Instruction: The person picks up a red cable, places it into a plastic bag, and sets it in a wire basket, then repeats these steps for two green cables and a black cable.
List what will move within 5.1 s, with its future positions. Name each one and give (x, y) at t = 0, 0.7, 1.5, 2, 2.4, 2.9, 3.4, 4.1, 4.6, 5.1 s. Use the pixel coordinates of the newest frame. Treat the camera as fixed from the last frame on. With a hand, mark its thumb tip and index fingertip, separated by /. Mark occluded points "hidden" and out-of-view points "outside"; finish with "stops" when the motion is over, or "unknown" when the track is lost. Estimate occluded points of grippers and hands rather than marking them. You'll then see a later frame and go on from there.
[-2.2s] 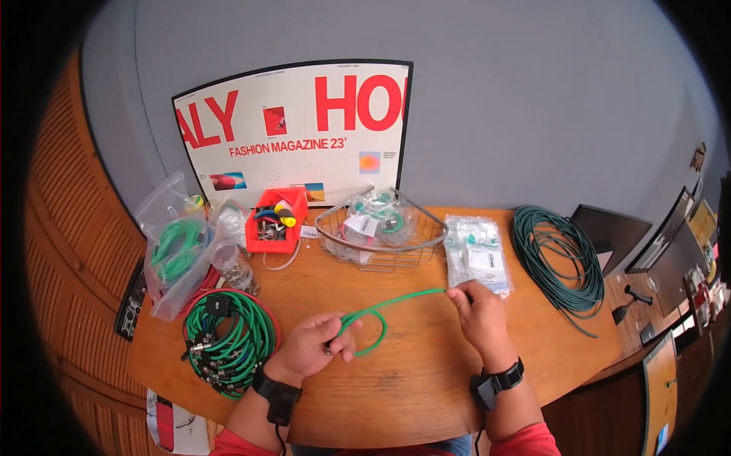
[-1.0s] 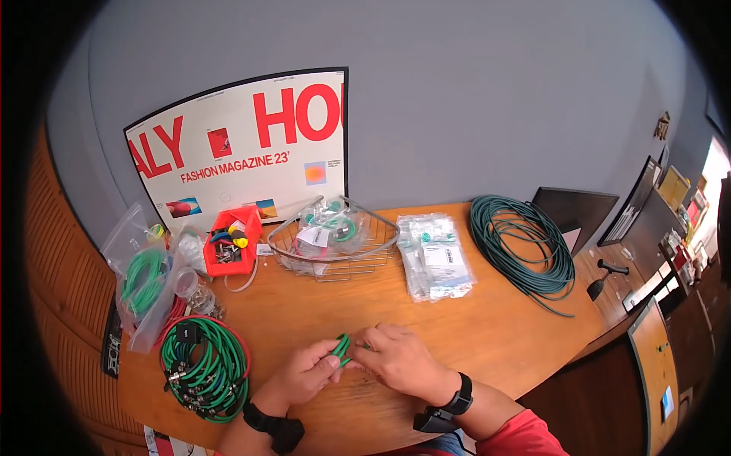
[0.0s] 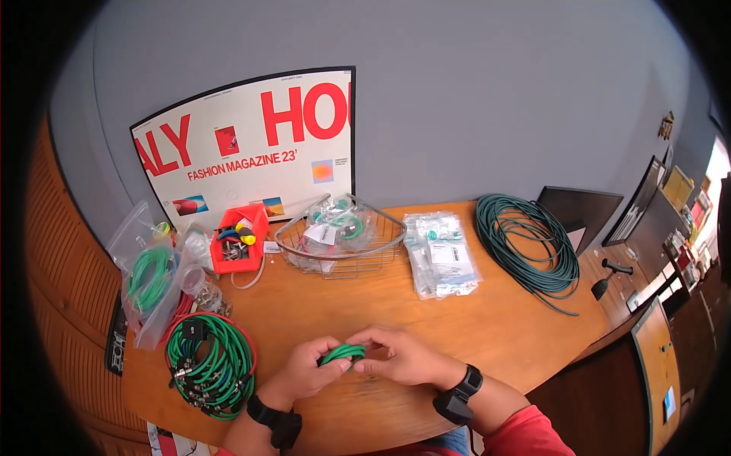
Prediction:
short green cable with metal connectors: (343, 355) (354, 351) (348, 344) (358, 348) (347, 345) (350, 349) (347, 350) (336, 355) (349, 365) (357, 347)
clear plastic bag with white barcode label: (444, 253) (444, 253) (444, 253) (444, 253) (444, 253) (444, 253) (437, 257) (313, 315) (288, 306) (318, 298)
left hand: (349, 365)/(348, 361) (341, 356)/(354, 350) (329, 342)/(329, 328) (331, 347)/(350, 345) (331, 345)/(346, 348) (331, 345)/(332, 341) (326, 343)/(324, 335) (298, 318)/(302, 307) (267, 306)/(271, 297) (309, 322)/(308, 313)
right hand: (358, 360)/(349, 343) (363, 348)/(362, 338) (352, 350)/(358, 343) (361, 337)/(356, 335) (358, 344)/(358, 343) (431, 284)/(441, 268) (460, 270)/(462, 270) (344, 369)/(346, 349) (353, 358)/(357, 344) (361, 338)/(365, 310)

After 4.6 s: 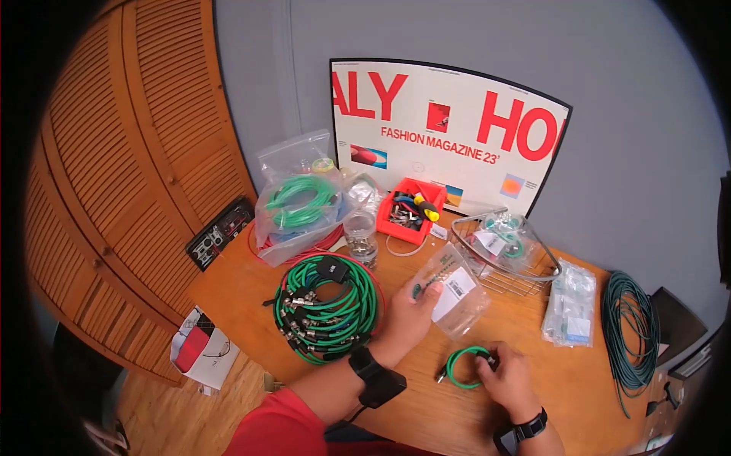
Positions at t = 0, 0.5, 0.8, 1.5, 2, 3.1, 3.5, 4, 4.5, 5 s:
short green cable with metal connectors: (468, 367) (483, 355) (498, 349) (503, 362) (496, 366) (480, 351) (489, 343) (489, 342) (482, 337) (486, 348)
clear plastic bag with white barcode label: (450, 292) (473, 297) (478, 320) (470, 323) (462, 322) (468, 313) (470, 308) (477, 312) (458, 330) (471, 354)
left hand: (438, 284)/(440, 277) (461, 315)/(461, 306) (461, 365)/(453, 368) (468, 354)/(472, 337) (467, 340)/(461, 339) (471, 336)/(474, 330) (473, 341)/(479, 335) (476, 340)/(481, 334) (453, 310)/(450, 294) (464, 319)/(473, 323)
right hand: (477, 363)/(485, 352) (494, 349)/(505, 326) (508, 342)/(518, 321) (512, 353)/(510, 346) (506, 355)/(505, 354) (497, 350)/(497, 338) (507, 343)/(507, 336) (503, 345)/(506, 340) (496, 346)/(500, 335) (503, 347)/(504, 337)

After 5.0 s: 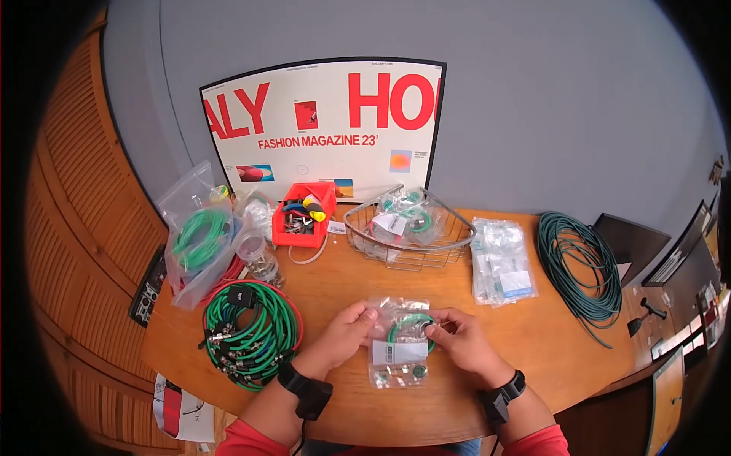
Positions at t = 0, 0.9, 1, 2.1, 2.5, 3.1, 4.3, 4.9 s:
short green cable with metal connectors: (410, 334) (390, 325) (392, 326) (409, 315) (417, 317) (448, 225) (377, 238) (376, 230)
clear plastic bag with white barcode label: (399, 342) (390, 333) (392, 333) (409, 316) (419, 319) (451, 225) (379, 237) (387, 223)
left hand: (375, 312)/(388, 312) (382, 312)/(383, 293) (382, 310)/(387, 295) (394, 337)/(402, 325) (398, 352)/(411, 347) (391, 335)/(395, 330) (393, 338)/(393, 334) (395, 346)/(395, 342)
right hand: (427, 328)/(426, 318) (410, 348)/(412, 329) (416, 342)/(416, 332) (442, 316)/(430, 325) (430, 322)/(421, 323) (454, 235)/(450, 233) (372, 231)/(374, 220) (408, 338)/(408, 333)

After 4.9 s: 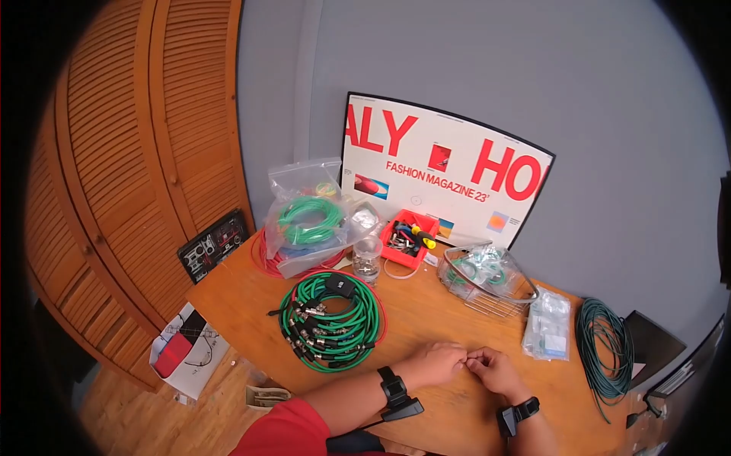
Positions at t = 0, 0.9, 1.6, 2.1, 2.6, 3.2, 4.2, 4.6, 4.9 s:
black cable with inline box: (340, 285) (334, 282) (444, 315) (459, 278) (458, 334) (464, 379) (459, 375) (464, 369) (464, 364)
left hand: (460, 365)/(460, 362) (300, 285)/(292, 284) (442, 286)/(443, 299) (440, 268)/(453, 259) (478, 351)/(483, 340) (475, 359)/(480, 362) (476, 355)/(477, 355) (480, 356)/(482, 352) (477, 350)/(475, 345)
right hand: (470, 361)/(470, 358) (476, 376)/(476, 372) (475, 377)/(482, 357) (509, 353)/(503, 357) (475, 380)/(475, 373) (506, 351)/(509, 347) (492, 357)/(483, 361) (474, 368)/(482, 368) (481, 368)/(488, 367)

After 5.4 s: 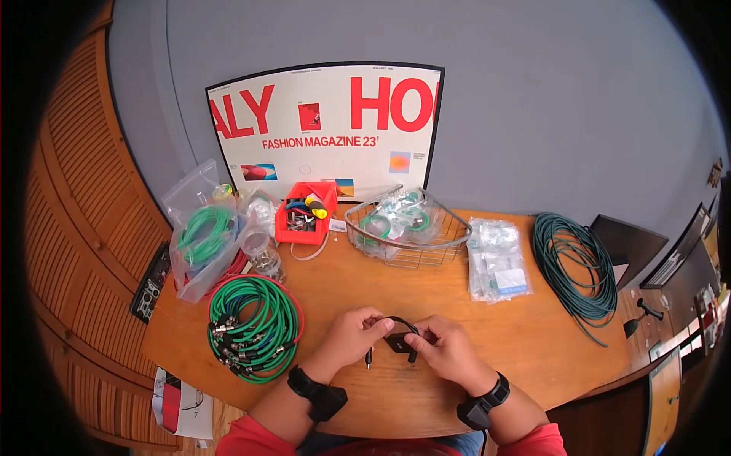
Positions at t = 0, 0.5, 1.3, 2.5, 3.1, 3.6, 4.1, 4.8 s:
clear plastic bag with blue and white label: (499, 261) (499, 261) (499, 261) (499, 261) (499, 261) (499, 261) (505, 252) (398, 298)
left hand: (389, 323)/(382, 323) (390, 345)/(398, 326) (390, 326)/(389, 324) (385, 328)/(382, 323) (394, 337)/(394, 338) (389, 334)/(388, 326) (381, 324)/(376, 316) (355, 294)/(366, 289)
right hand: (408, 340)/(415, 336) (421, 321)/(423, 323) (405, 337)/(405, 340) (424, 318)/(422, 320) (423, 322)/(424, 320) (527, 286)/(542, 280) (539, 271)/(539, 271) (452, 302)/(452, 303)

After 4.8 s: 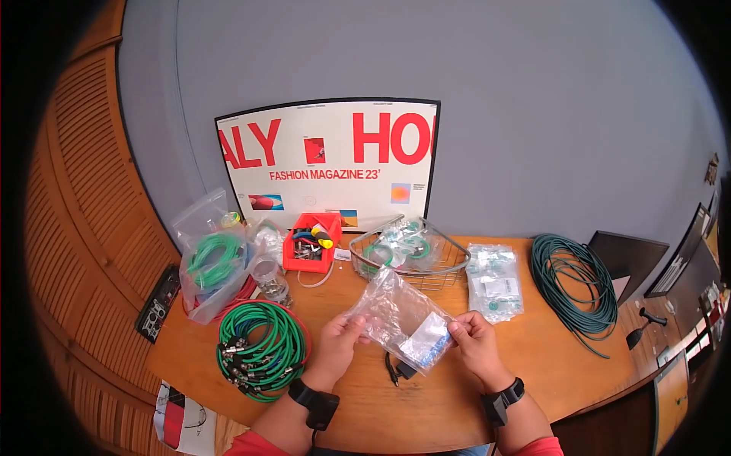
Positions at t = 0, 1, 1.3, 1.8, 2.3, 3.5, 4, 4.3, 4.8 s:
black cable with inline box: (405, 367) (410, 369) (414, 365) (420, 352) (416, 357) (402, 357) (404, 356) (401, 355) (396, 347)
clear plastic bag with blue and white label: (401, 321) (344, 323) (345, 320) (345, 320) (343, 320) (354, 325) (365, 324) (364, 326) (368, 333)
left hand: (360, 318)/(370, 313) (379, 351)/(368, 335) (374, 347)/(366, 334) (374, 347)/(364, 342) (370, 343)/(364, 343) (384, 347)/(381, 344) (394, 349)/(392, 344) (391, 347)/(389, 342) (399, 353)/(397, 344)
right hand: (452, 324)/(452, 324) (407, 386)/(404, 357) (419, 375)/(414, 355) (421, 363)/(420, 339) (419, 368)/(426, 340) (412, 369)/(416, 350) (404, 368)/(407, 340) (404, 367)/(409, 340) (405, 361)/(410, 347)

